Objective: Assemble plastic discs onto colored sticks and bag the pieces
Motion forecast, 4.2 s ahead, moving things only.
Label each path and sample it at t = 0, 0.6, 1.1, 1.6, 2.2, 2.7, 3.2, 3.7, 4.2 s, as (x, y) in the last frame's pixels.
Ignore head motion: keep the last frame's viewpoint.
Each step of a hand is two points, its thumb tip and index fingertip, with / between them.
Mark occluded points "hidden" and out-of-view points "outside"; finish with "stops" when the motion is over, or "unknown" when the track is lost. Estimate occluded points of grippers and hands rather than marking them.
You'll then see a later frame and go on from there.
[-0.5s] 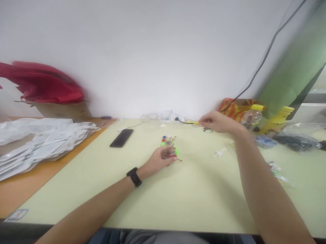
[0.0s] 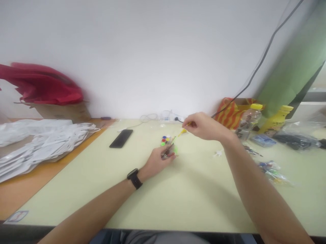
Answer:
yellow stick with plastic disc: (183, 131) (180, 146) (180, 148) (179, 145) (179, 146) (180, 146) (182, 148) (182, 148) (180, 146)
white stick with plastic disc: (218, 153) (218, 153) (218, 153) (223, 151) (219, 152) (199, 123) (176, 131) (173, 153) (172, 151)
left hand: (176, 157)/(176, 148) (176, 156)/(176, 148) (177, 158)/(175, 147) (176, 156)/(175, 149) (176, 156)/(175, 150) (178, 159)/(176, 151) (179, 160)/(178, 152) (180, 160)/(180, 157) (178, 157)/(176, 153)
right hand: (188, 128)/(185, 131) (188, 128)/(187, 129) (226, 152)/(219, 147) (216, 152)/(214, 150) (222, 155)/(218, 151) (202, 122)/(202, 124) (178, 131)/(175, 133) (179, 132)/(179, 135) (179, 135)/(183, 141)

